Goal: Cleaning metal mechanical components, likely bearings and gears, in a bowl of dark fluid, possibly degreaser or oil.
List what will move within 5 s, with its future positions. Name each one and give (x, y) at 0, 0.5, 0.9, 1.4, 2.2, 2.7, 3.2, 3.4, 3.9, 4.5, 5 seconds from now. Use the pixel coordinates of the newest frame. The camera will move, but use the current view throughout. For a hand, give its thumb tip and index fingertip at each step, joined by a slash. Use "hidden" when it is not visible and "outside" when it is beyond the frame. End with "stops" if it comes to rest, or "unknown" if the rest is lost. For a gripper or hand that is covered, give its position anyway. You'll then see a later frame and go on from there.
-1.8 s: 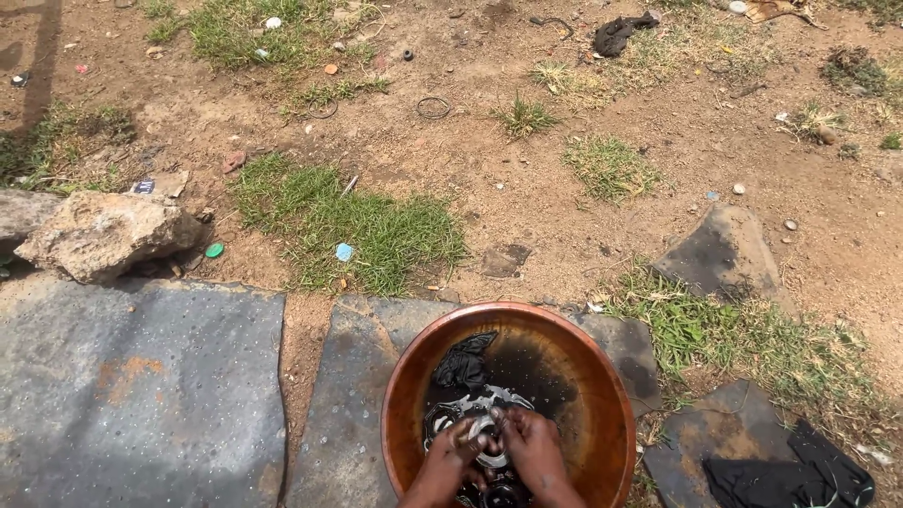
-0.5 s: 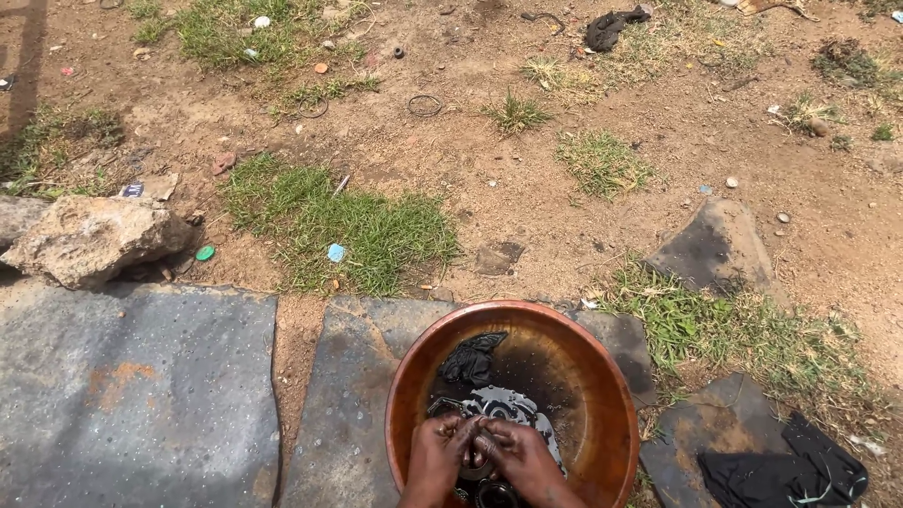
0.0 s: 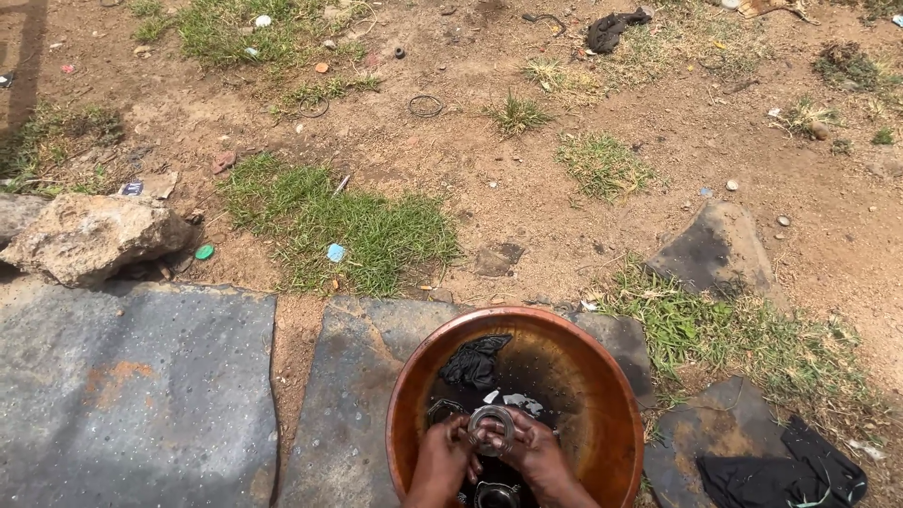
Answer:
stack of metal rings: (491, 426) (484, 441) hidden hidden (469, 435) (487, 432) (481, 455) (486, 453) (472, 422) (454, 417) (450, 421)
left hand: (481, 434)/(481, 427) (459, 418)/(459, 425) (450, 455)/(451, 404) (449, 438)/(448, 412) (463, 411)/(474, 426) (471, 433)/(483, 426) (478, 418)/(477, 438) (477, 422)/(486, 431) (466, 423)/(473, 417) (454, 410)/(442, 414) (442, 420)/(458, 398)
right hand: (494, 435)/(491, 415) (497, 438)/(496, 421) (503, 457)/(494, 434) (497, 455)/(481, 417) (486, 441)/(478, 423) (499, 416)/(495, 417) (482, 433)/(485, 449) (481, 426)/(488, 449) (481, 442)/(482, 426) (498, 427)/(506, 432) (492, 424)/(487, 408)

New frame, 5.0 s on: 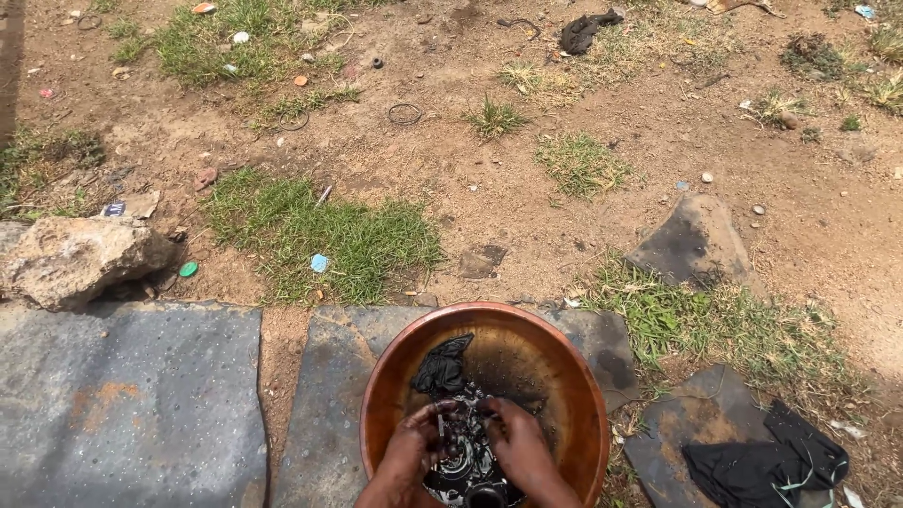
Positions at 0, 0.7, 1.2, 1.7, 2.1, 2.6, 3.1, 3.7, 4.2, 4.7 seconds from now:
stack of metal rings: (440, 430) (431, 417) (420, 418) (415, 411) (416, 418) (494, 423) (497, 403) (484, 460) (541, 427) (539, 422)
left hand: (433, 430)/(447, 407) (429, 409)/(430, 412) (421, 405)/(427, 401) (414, 401)/(418, 397) (423, 407)/(426, 406) (455, 413)/(475, 405) (427, 406)/(419, 401) (348, 476)/(348, 467) (411, 465)/(417, 434) (399, 496)/(397, 475)
right hand: (481, 431)/(477, 415) (463, 474)/(472, 432) (486, 476)/(465, 435) (472, 456)/(433, 435) (493, 468)/(469, 447) (496, 440)/(502, 401) (489, 423)/(495, 394) (501, 469)/(469, 442) (575, 441)/(512, 374) (548, 433)/(546, 400)

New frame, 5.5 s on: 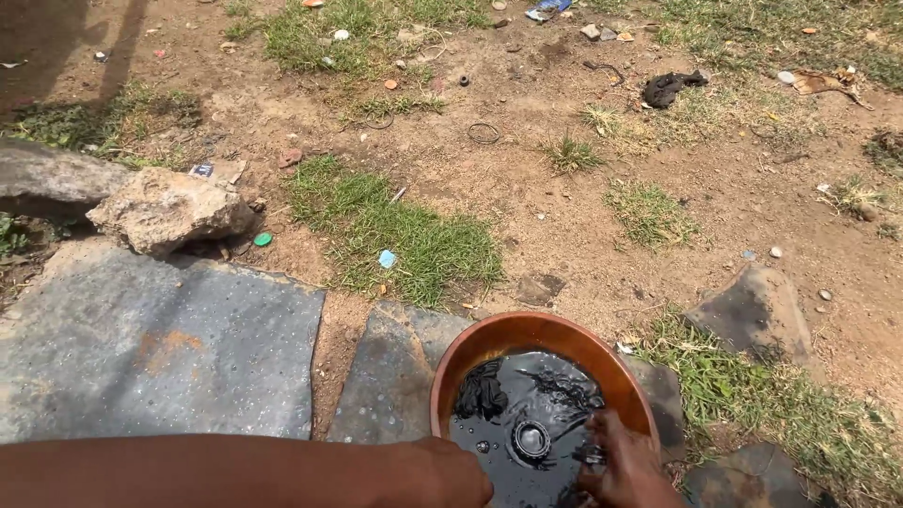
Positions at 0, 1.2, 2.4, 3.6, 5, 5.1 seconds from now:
stack of metal rings: (593, 452) (564, 440) (561, 441) (567, 436) (538, 460) (538, 459)
left hand: outside/(462, 502) (455, 504)/(457, 489) (444, 505)/(446, 491) (457, 507)/(460, 495) (534, 482)/(535, 402) (534, 474)/(546, 434)
right hand: (584, 461)/(595, 403) (565, 460)/(571, 405) (569, 452)/(574, 411) (557, 456)/(573, 409) (542, 465)/(573, 418) (545, 463)/(571, 401)

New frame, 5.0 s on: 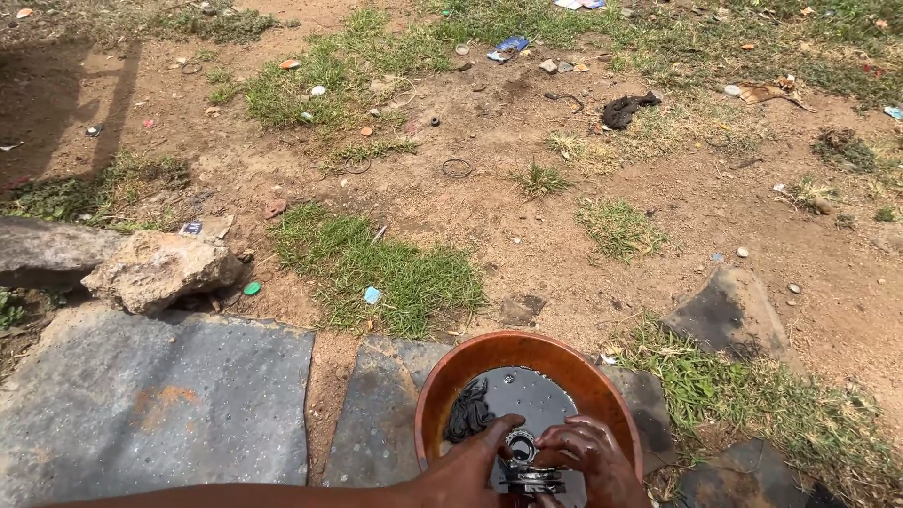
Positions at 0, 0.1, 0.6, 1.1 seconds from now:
stack of metal rings: (533, 480) (533, 478) (484, 479) (445, 499)
left hand: (529, 502)/(525, 421) (528, 494)/(538, 452) (489, 479)/(492, 480) outside
right hand: (540, 485)/(564, 433) (541, 482)/(560, 416) (564, 441)/(565, 421) (544, 469)/(527, 461)

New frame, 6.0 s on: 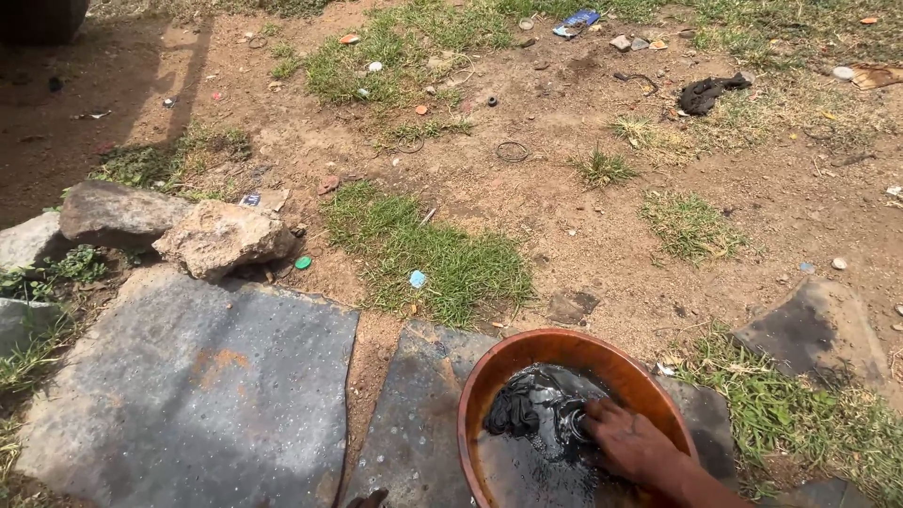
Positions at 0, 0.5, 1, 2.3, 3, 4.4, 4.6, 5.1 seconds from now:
tapered roller bearing: (576, 422) (580, 423) (597, 435) (567, 475) (562, 445) (562, 441) (549, 429) (566, 451)
right hand: (598, 441)/(589, 427) (589, 409)/(586, 417) (593, 471)/(593, 446) (576, 504)/(568, 467) (573, 473)/(582, 403) (571, 459)/(585, 399) (568, 477)/(584, 397) (561, 483)/(562, 391)

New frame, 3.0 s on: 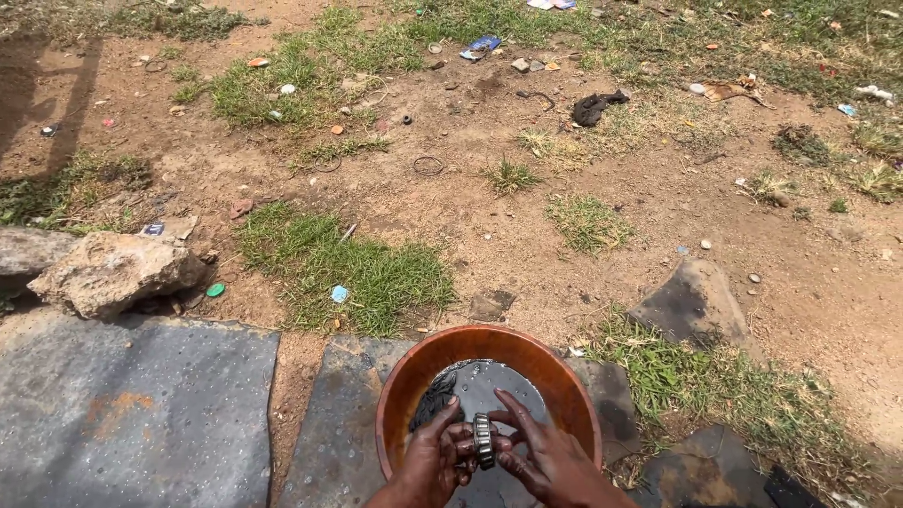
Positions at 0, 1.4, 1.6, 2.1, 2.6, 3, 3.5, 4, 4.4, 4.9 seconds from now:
left hand: (454, 397)/(486, 432) (452, 393)/(480, 427) (441, 389)/(471, 417) (455, 393)/(483, 425) (451, 392)/(481, 427) (456, 392)/(486, 426) (449, 388)/(480, 422) (448, 386)/(482, 426) (448, 385)/(479, 419) (450, 386)/(483, 419)
right hand: (493, 465)/(498, 396) (490, 452)/(500, 392) (487, 470)/(495, 390) (482, 477)/(477, 388) (487, 442)/(499, 384) (501, 471)/(471, 446) (504, 428)/(507, 378) (518, 467)/(479, 455) (547, 374)/(561, 361) (494, 477)/(486, 408)

